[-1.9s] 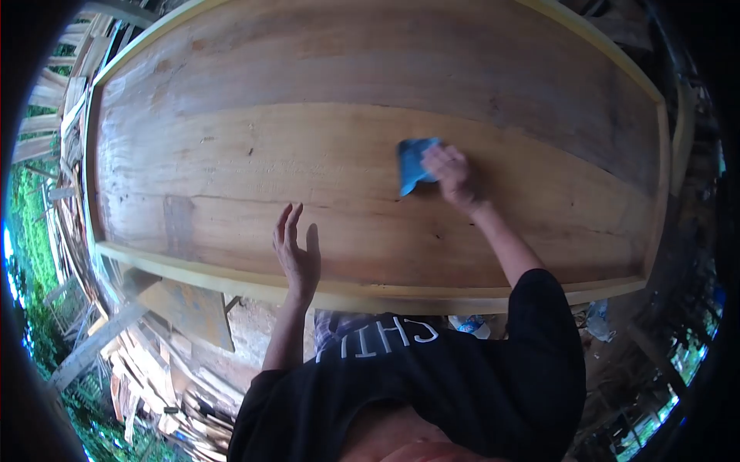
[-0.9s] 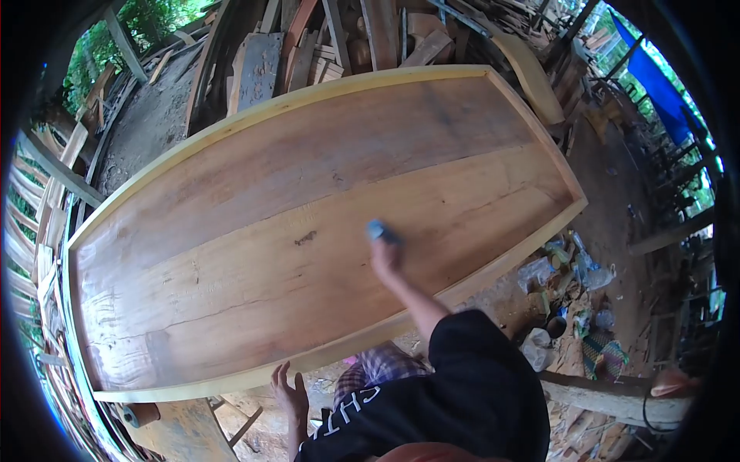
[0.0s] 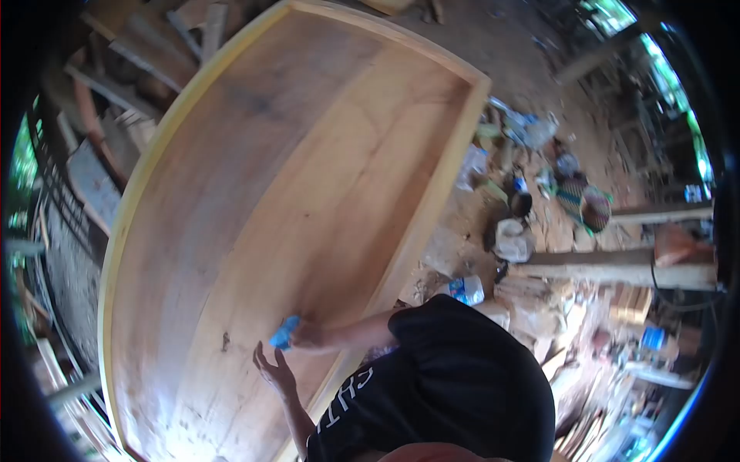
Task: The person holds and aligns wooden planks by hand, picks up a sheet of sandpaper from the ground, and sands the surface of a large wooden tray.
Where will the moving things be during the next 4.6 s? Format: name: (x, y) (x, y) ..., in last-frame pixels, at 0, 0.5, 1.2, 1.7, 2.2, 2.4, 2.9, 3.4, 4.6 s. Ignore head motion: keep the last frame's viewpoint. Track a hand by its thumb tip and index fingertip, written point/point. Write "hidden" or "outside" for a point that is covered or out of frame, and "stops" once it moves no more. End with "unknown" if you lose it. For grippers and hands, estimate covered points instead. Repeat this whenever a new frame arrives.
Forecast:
blue sandpaper sheet: (284, 333) (321, 242) (322, 234) (339, 277) (342, 287) (343, 291) (347, 302) (249, 254) (207, 197)
left hand: (277, 351)/(259, 343) (286, 315)/(255, 304) (294, 283)/(282, 275) (322, 262)/(332, 259) (346, 287)/(355, 266) (328, 273)/(332, 256) (352, 298)/(346, 274) (264, 262)/(253, 246) (221, 203)/(211, 192)
right hand: (292, 342)/(291, 340) (320, 254)/(317, 251) (323, 241)/(319, 237) (356, 305)/(355, 284) (353, 288)/(355, 286) (350, 290)/(354, 286) (354, 305)/(355, 299) (367, 305)/(367, 299) (426, 185)/(449, 170)

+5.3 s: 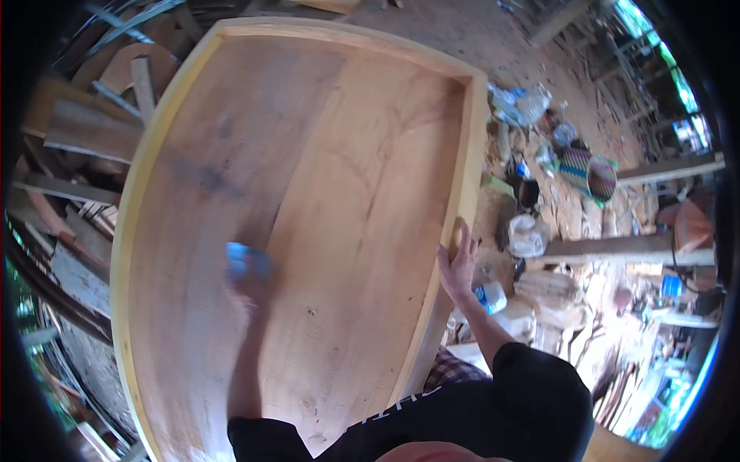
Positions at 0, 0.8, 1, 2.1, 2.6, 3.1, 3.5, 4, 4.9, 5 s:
blue sandpaper sheet: (246, 261) (380, 267) (309, 222) (225, 370) (261, 432) outside (291, 455) (202, 413) outside outside
left hand: (261, 271)/(248, 255) (364, 281)/(369, 255) (292, 234)/(298, 213) (243, 374)/(228, 366) (268, 441)/(263, 430) outside outside outside outside outside
right hand: (442, 248)/(468, 223) (439, 249)/(466, 221) (440, 248)/(468, 221) (432, 252)/(459, 224) (434, 247)/(458, 222) outside (296, 453)/(286, 459) (207, 413)/(198, 408) outside outside

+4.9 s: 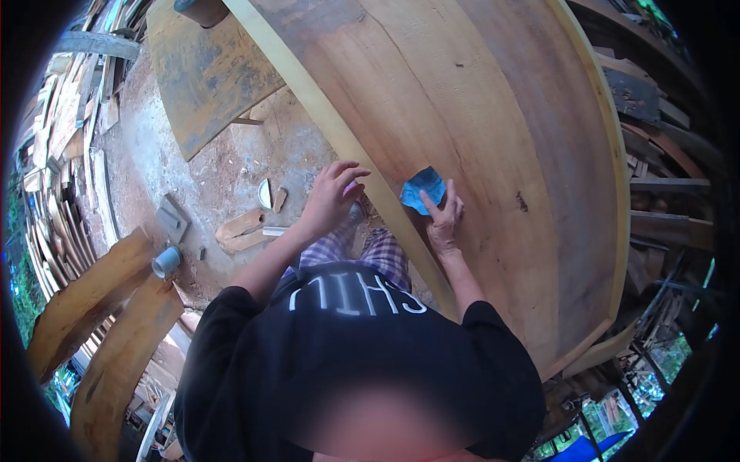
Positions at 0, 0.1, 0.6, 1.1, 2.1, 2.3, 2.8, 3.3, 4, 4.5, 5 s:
blue sandpaper sheet: (423, 191) (419, 188) (416, 159) (466, 134) (422, 71) (542, 110) (482, 22) (296, 12) outside (289, 2) outside
left hand: (360, 187)/(367, 171) (364, 189)/(370, 173) (377, 191)/(384, 176) (378, 190)/(385, 176) (307, 127)/(307, 109) (288, 90)/(273, 71) (265, 19)/(241, 24) stops
right hand: (431, 209)/(423, 193) (424, 208)/(413, 193) (427, 180)/(416, 161) (470, 149)/(468, 133) (431, 88)/(423, 71) (521, 99)/(523, 98) (480, 30)/(483, 26) (294, 23)/(287, 15) (321, 1)/outside (299, 11)/(286, 1) outside

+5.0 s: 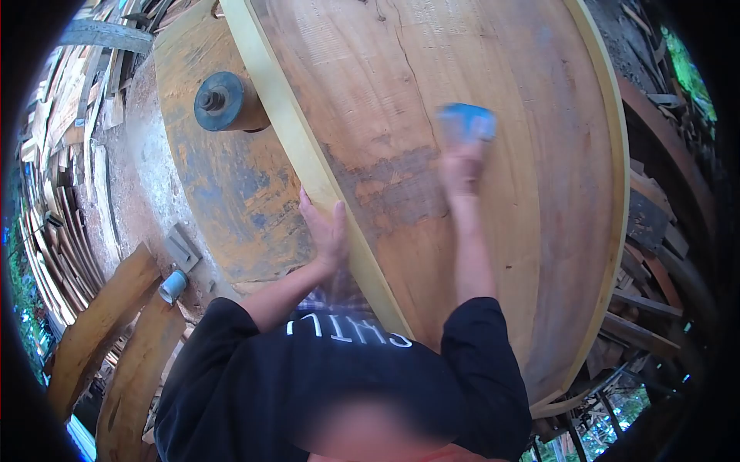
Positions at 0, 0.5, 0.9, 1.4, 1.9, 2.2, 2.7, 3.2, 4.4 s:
blue sandpaper sheet: (467, 122) (561, 155) (549, 107) (427, 31) (339, 10) outside (374, 217) (490, 240) (162, 210)
left hand: (341, 206)/(303, 189) (342, 206)/(306, 189) (339, 206)/(303, 190) (341, 207)/(306, 190) (338, 204)/(308, 187) (334, 203)/(305, 185) (332, 210)/(296, 192) (332, 317)/(332, 304) (125, 245)/(130, 240)
right hand: (452, 133)/(461, 113) (547, 145)/(547, 155) (532, 112)/(531, 123) (423, 48)/(421, 52) (366, 11)/(363, 7) (357, 6)/outside (384, 236)/(361, 226) (473, 237)/(480, 240) (151, 223)/(174, 205)

